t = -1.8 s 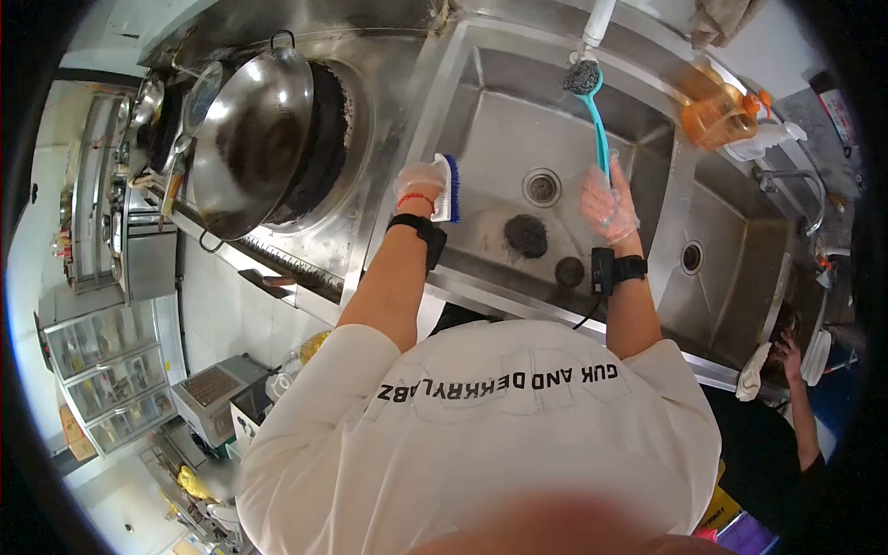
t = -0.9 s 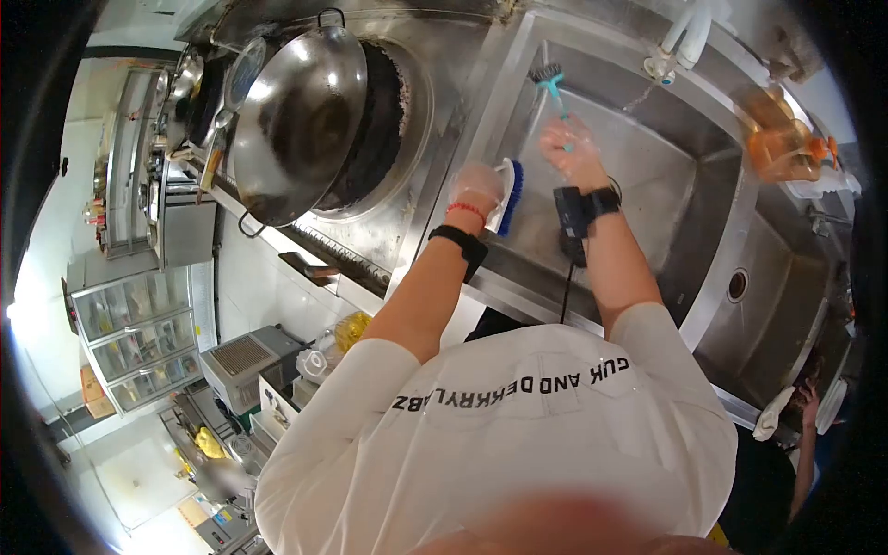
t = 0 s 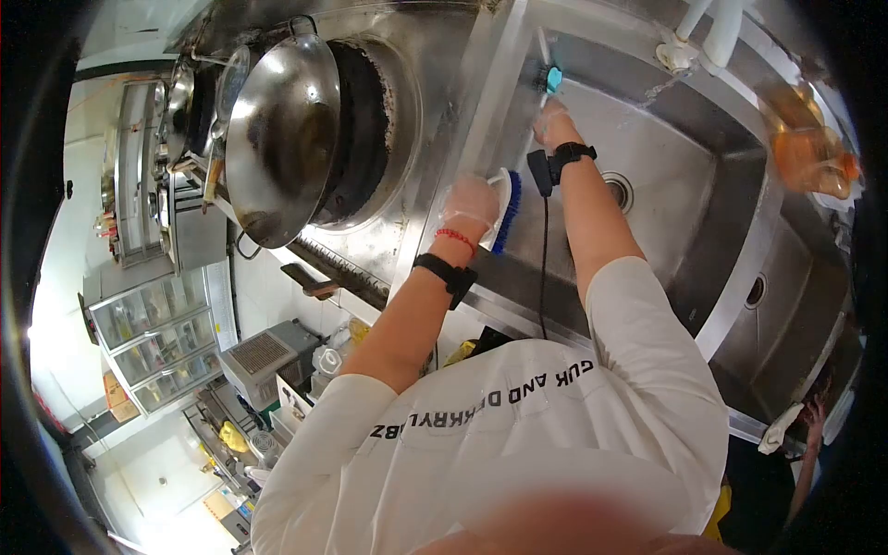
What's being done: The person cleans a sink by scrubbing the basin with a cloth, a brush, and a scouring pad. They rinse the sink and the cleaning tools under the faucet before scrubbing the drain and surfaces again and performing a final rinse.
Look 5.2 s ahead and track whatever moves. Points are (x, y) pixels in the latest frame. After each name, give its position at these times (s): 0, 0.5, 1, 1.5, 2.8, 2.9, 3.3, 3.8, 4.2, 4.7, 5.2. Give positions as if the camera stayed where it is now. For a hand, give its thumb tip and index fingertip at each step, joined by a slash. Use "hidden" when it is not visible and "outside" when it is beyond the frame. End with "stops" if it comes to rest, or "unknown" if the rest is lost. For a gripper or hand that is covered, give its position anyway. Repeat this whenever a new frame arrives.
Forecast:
teal long-handled scouring brush: (552, 86) (562, 97) (572, 120) (573, 117) (605, 142) (566, 125) (533, 180) (533, 186) (549, 188) (557, 159) (653, 150)
right hand: (548, 100)/(538, 114) (563, 122)/(573, 131) (574, 140)/(585, 147) (574, 134)/(583, 144) (632, 186)/(617, 202) (583, 163)/(577, 175) (549, 192)/(543, 207) (541, 198)/(534, 216) (562, 212)/(576, 213) (578, 183)/(587, 178) (646, 179)/(649, 186)

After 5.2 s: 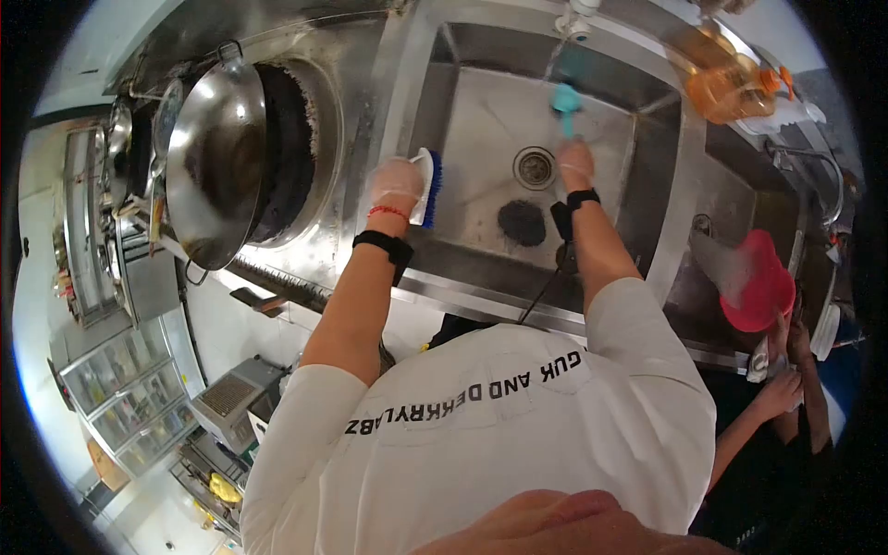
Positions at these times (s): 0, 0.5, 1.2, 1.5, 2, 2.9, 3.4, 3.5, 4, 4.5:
teal long-handled scouring brush: (566, 115) (541, 88) (518, 87) (603, 119) (565, 86) (580, 79) (576, 80) (564, 77) (559, 54) (580, 90)
right hand: (563, 143)/(568, 149) (572, 112)/(572, 109) (542, 105)/(542, 101) (614, 150)/(617, 148) (598, 115)/(599, 106) (610, 116)/(616, 109) (580, 110)/(574, 127) (572, 112)/(572, 127) (567, 85)/(560, 108) (593, 157)/(586, 171)

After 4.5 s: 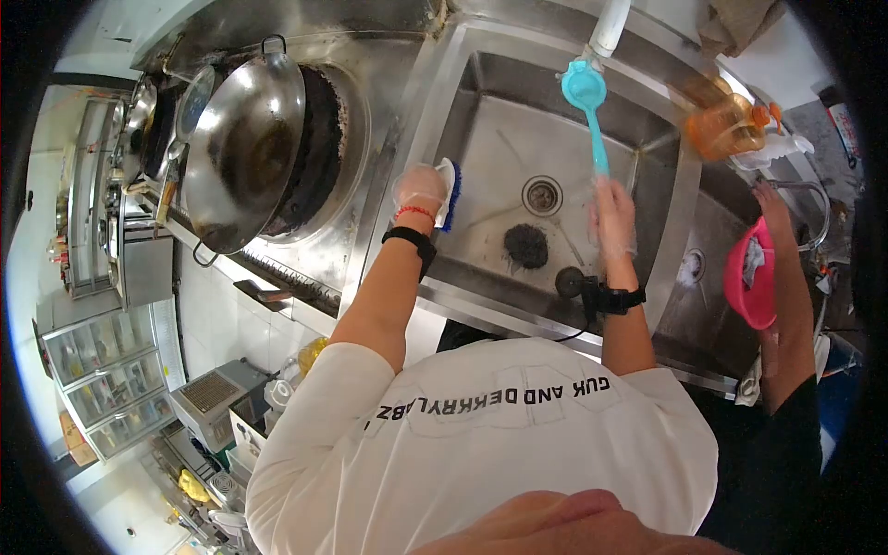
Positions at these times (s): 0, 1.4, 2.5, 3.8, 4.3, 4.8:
teal long-handled scouring brush: (592, 121) (650, 139) (642, 144) (622, 165) (600, 154) (608, 180)
right hand: (600, 179)/(592, 193) (630, 135)/(619, 138) (627, 139)/(617, 141) (604, 182)/(611, 185) (606, 177)/(613, 182) (607, 194)/(607, 207)

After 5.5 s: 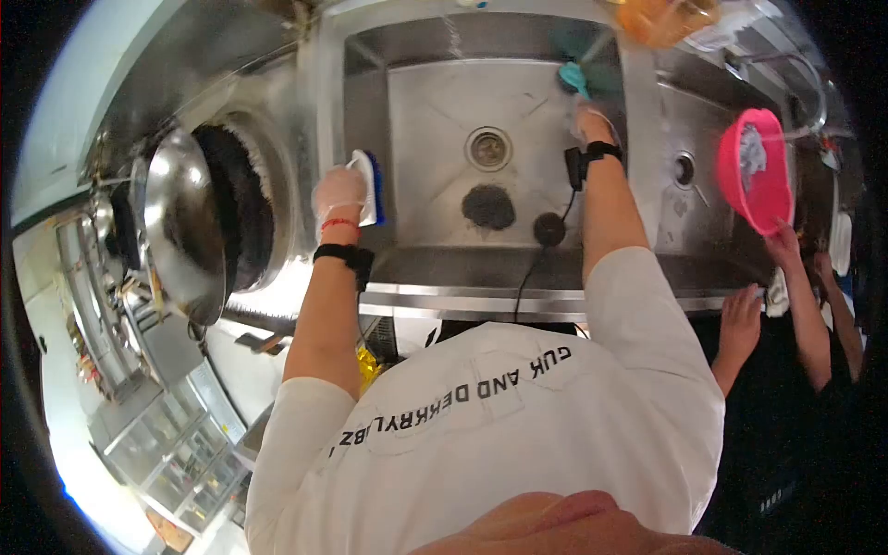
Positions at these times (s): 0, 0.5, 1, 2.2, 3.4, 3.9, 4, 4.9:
teal long-handled scouring brush: (579, 87) (559, 97) (488, 80) (564, 163) (520, 163) (428, 212) (449, 187) (573, 115)
right hand: (575, 114)/(583, 118) (559, 113)/(563, 128) (516, 109)/(511, 132) (567, 174)/(572, 190) (534, 179)/(550, 177) (449, 216)/(471, 217) (471, 198)/(488, 196) (565, 145)/(572, 148)

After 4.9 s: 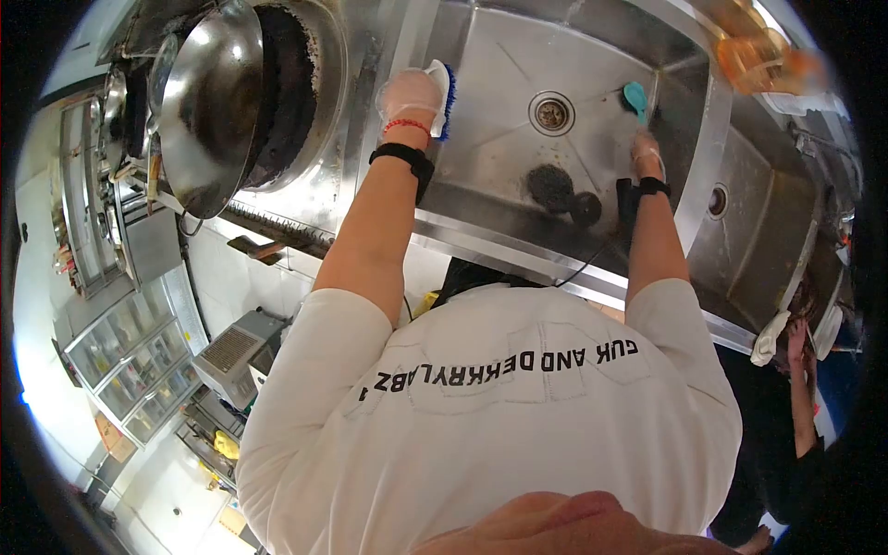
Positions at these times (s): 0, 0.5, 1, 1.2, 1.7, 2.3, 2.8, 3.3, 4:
teal long-handled scouring brush: (640, 112) (623, 132) (588, 196) (536, 178) (551, 175) (547, 173) (545, 87) (584, 66) (597, 65)
steel wool scouring pad: (551, 187) (551, 187) (544, 188) (498, 181) (482, 168) (514, 165) (498, 76) (551, 40) (552, 61)
right hand: (625, 136)/(629, 142) (621, 144)/(622, 162) (604, 204)/(616, 219) (553, 189)/(571, 194) (569, 184)/(586, 186) (572, 189)/(591, 194) (555, 109)/(570, 112) (593, 91)/(607, 98) (603, 94)/(612, 100)

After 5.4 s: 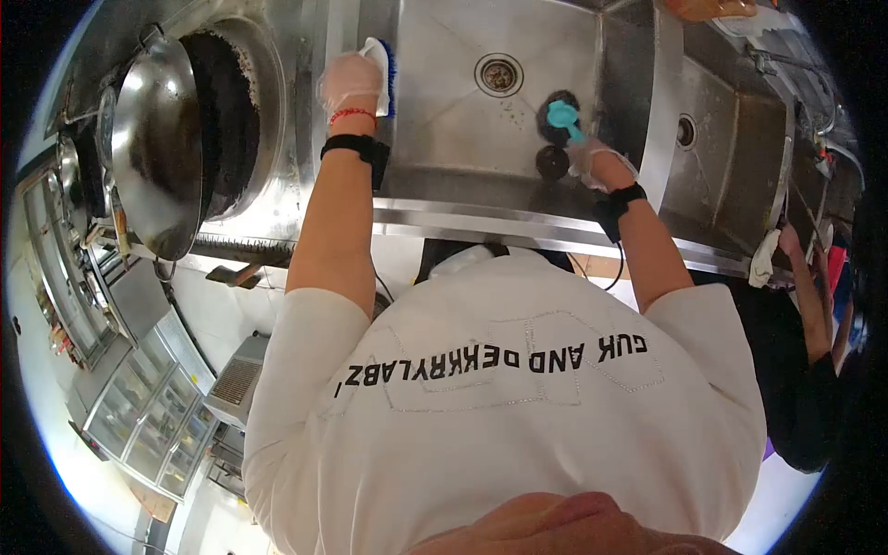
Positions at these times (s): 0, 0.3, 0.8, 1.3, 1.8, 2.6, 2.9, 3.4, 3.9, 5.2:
teal long-handled scouring brush: (570, 126) (588, 124) (532, 163) (539, 179) (432, 156) (550, 102) (562, 115) (559, 105) (533, 10) (610, 32)
white scrub brush with blue bristles: (380, 76) (383, 83) (377, 128) (372, 152) (396, 127) (407, 157) (411, 162) (407, 159) (423, 154) (489, 93)
steel wool scouring pad: (558, 118) (571, 126) (524, 183) (544, 201) (562, 185) (599, 149) (621, 186) (666, 215) stops
round dark drain cover: (552, 162) (552, 162) (479, 141) (418, 116) (418, 116) (418, 116) (418, 116) (418, 116) (418, 116) hidden
left hand: (366, 56)/(358, 65) (374, 58)/(359, 70) (363, 112)/(351, 119) (360, 137)/(353, 146) (376, 112)/(369, 117) (390, 142)/(380, 149) (400, 151)/(387, 157) (389, 157)/(377, 163) (402, 152)/(394, 157) (494, 82)/(482, 74)
right hand: (571, 145)/(578, 149) (596, 165)/(600, 155) (548, 178)/(564, 188) (546, 189)/(565, 197) (454, 162)/(476, 166) (568, 122)/(583, 118) (582, 131)/(593, 128) (578, 121)/(589, 123) (573, 25)/(581, 37) (634, 95)/(634, 92)

